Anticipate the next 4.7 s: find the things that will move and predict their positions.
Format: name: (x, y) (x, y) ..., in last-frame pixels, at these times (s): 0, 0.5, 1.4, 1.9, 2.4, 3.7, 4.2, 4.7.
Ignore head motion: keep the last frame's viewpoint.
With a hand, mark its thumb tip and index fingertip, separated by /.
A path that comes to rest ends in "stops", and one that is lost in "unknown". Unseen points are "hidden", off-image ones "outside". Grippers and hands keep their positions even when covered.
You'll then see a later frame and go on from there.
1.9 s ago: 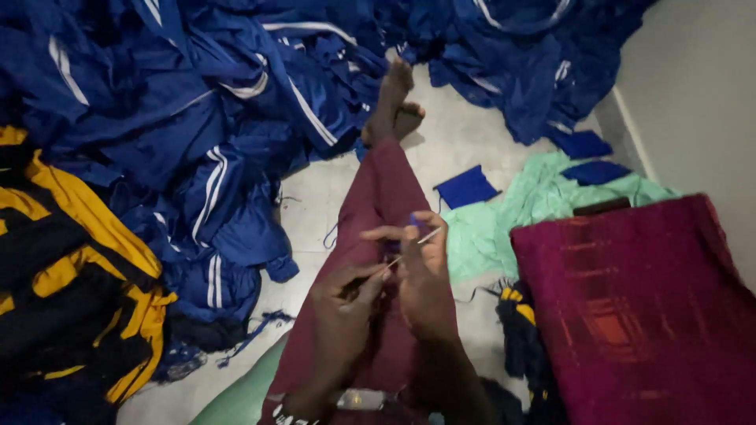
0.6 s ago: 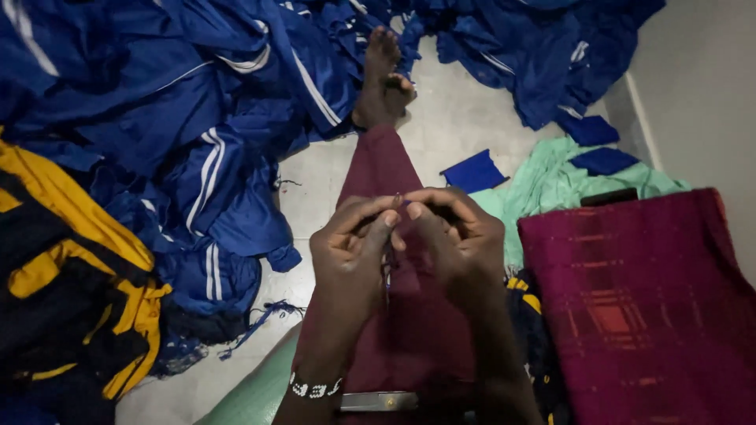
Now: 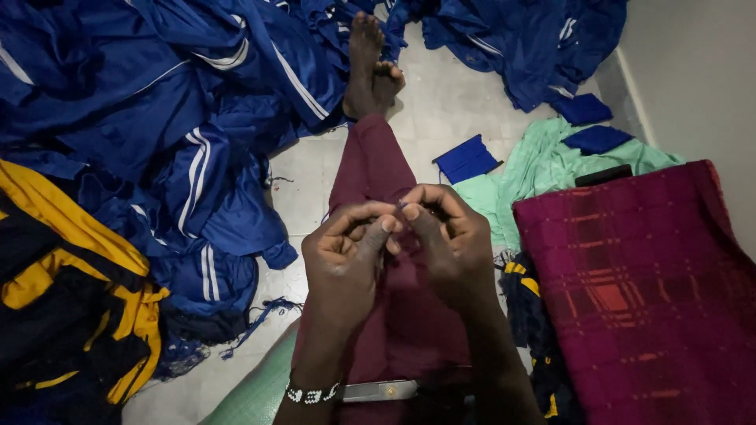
blue track pants with white stripes: hidden hidden hidden hidden hidden (333, 223) (331, 244) (331, 178)
blue drawstring cord: (399, 208) (401, 215) (409, 229) (428, 210) hidden hidden hidden hidden
left hand: (391, 217)/(391, 208) (394, 225)/(396, 217) (399, 239)/(396, 228) (369, 232)/(370, 226) (340, 223)/(342, 211) (258, 176)/(284, 197) (284, 130)/(278, 128) (272, 178)/(285, 158)
right hand: (403, 207)/(394, 208) (409, 215)/(402, 218) (421, 216)/(436, 201) (505, 196)/(533, 179) (359, 218)/(357, 235) (371, 201)/(383, 207) (417, 239)/(421, 224) (438, 158)/(422, 179)

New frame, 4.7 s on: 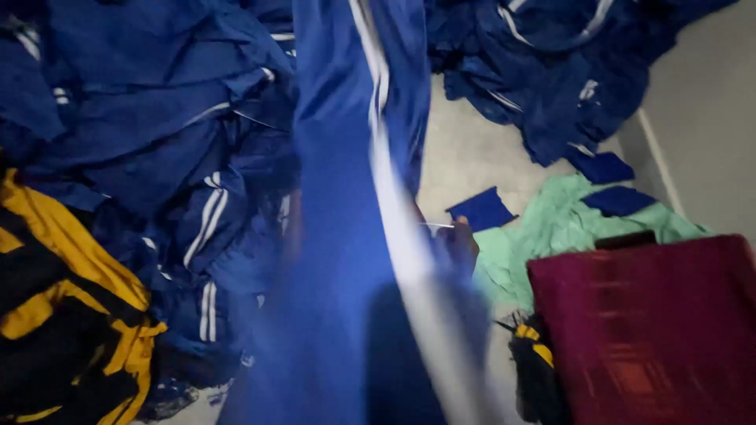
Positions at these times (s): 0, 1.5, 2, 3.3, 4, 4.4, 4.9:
blue track pants with white stripes: (354, 224) (403, 225) (400, 266) (408, 295) (426, 292) (430, 297) (413, 302)
long metal threading needle: (437, 226) hidden hidden (526, 227) (558, 217) (525, 235) (440, 278)
left hand: (300, 220)/(315, 203) (410, 78)/(409, 42) (336, 230)/(351, 226) (348, 300)/(374, 271) (366, 319)/(404, 291) (403, 325)/(423, 297) (409, 313)/(426, 273)
right hand: (457, 214)/(440, 232) (486, 275)/(486, 274) (452, 251)/(461, 223) (502, 261)/(528, 258) (528, 254)/(560, 252) (529, 236)/(563, 231) (479, 261)/(480, 307)

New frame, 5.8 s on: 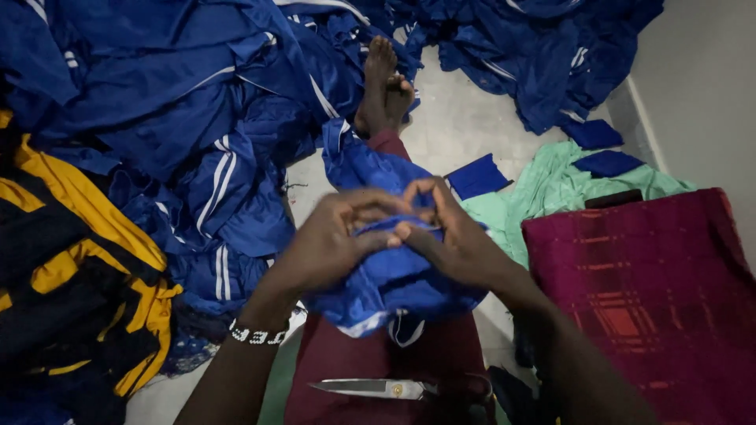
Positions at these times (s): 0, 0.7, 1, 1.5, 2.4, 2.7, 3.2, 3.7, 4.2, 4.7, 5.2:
blue track pants with white stripes: (390, 230) (390, 222) (385, 225) (385, 225) (402, 218) (397, 208) (411, 219) (411, 213) (430, 233) (421, 211) (422, 231)
left hand: (399, 241)/(411, 213) (370, 291)/(394, 269) (386, 288)/(384, 271) (363, 297)/(387, 273) (407, 247)/(405, 245) (407, 243)/(405, 243) (410, 259)/(418, 247) (441, 249)/(416, 266) (407, 241)/(388, 274) (437, 246)/(434, 240) (385, 262)/(401, 230)
right hand: (400, 227)/(412, 210) (435, 277)/(443, 269) (433, 271)/(441, 259) (418, 280)/(424, 268) (441, 222)/(443, 226) (403, 243)/(402, 224) (451, 221)/(461, 233) (457, 204)/(433, 230) (535, 193)/(542, 229) (433, 238)/(449, 224) (473, 222)/(483, 230)

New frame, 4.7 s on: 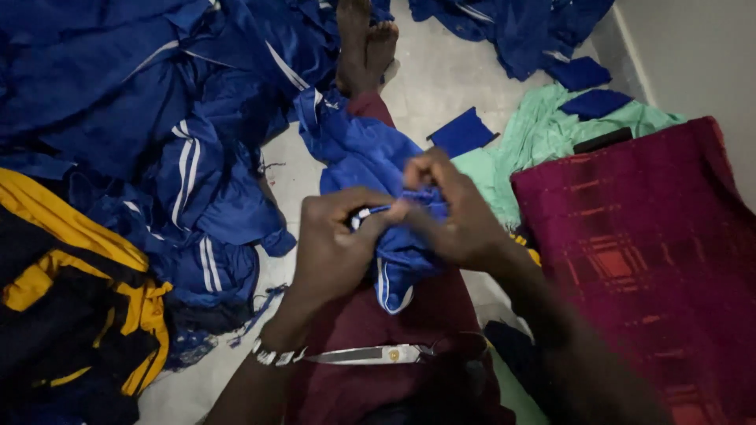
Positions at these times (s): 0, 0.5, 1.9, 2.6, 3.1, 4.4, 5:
blue track pants with white stripes: (376, 177) (380, 199) (403, 141) (371, 175) (362, 163) (368, 171) (377, 186)
left hand: (396, 213)/(393, 207) (342, 238)/(355, 200) (372, 151)/(402, 107) (383, 201)/(379, 190) (386, 216)/(386, 210) (379, 195)/(378, 188) (375, 197)/(381, 179)
right hand: (393, 205)/(409, 187) (435, 182)/(446, 189) (473, 113)/(474, 109) (398, 192)/(403, 173) (401, 181)/(395, 195) (394, 190)/(404, 164) (434, 160)/(443, 159)

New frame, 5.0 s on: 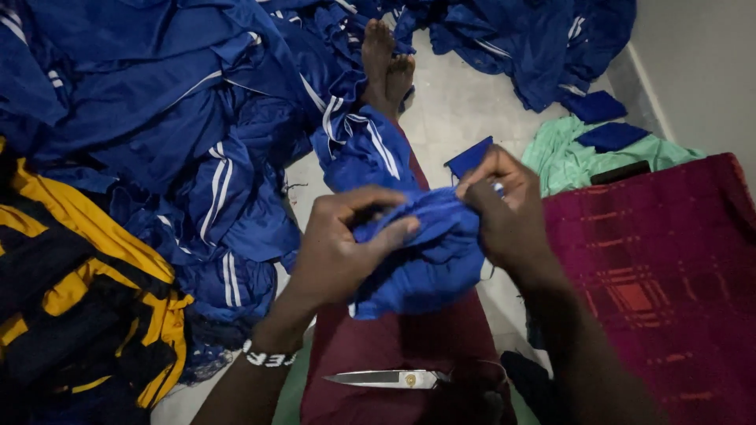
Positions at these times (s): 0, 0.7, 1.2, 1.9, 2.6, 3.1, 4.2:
blue track pants with white stripes: (402, 213) (393, 212) (392, 211) (396, 214) (381, 207) (386, 216) (378, 221)
left hand: (400, 223)/(406, 206) (410, 247)/(411, 238) (418, 246)/(419, 243) (400, 247)/(401, 241) (403, 253)/(410, 253) (406, 259)/(403, 251) (423, 260)/(414, 284)
right hand: (456, 189)/(465, 189) (451, 218)/(460, 218) (459, 219)/(448, 217) (425, 235)/(425, 218) (404, 258)/(403, 236) (432, 228)/(433, 224) (432, 220)/(404, 242)

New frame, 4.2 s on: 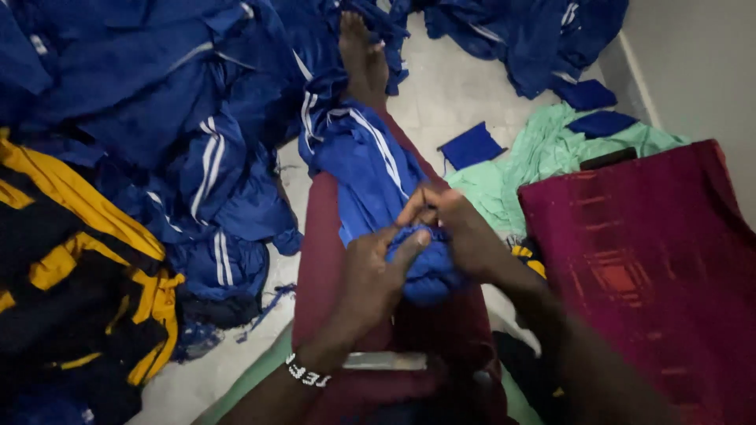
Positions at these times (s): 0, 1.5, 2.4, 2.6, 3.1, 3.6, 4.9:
blue track pants with white stripes: (378, 195) (389, 181) (386, 186) (390, 187) (382, 190) (373, 187) (389, 186)
left hand: (425, 236)/(414, 260) (394, 213)/(392, 209) (407, 217)/(404, 231) (406, 217)/(408, 219) (392, 226)/(389, 221) (391, 228)/(388, 231) (402, 218)/(397, 217)
right hand: (434, 196)/(404, 218) (436, 191)/(433, 196) (439, 205)/(436, 204) (444, 201)/(445, 202) (428, 199)/(420, 198) (413, 215)/(410, 211) (444, 207)/(444, 201)

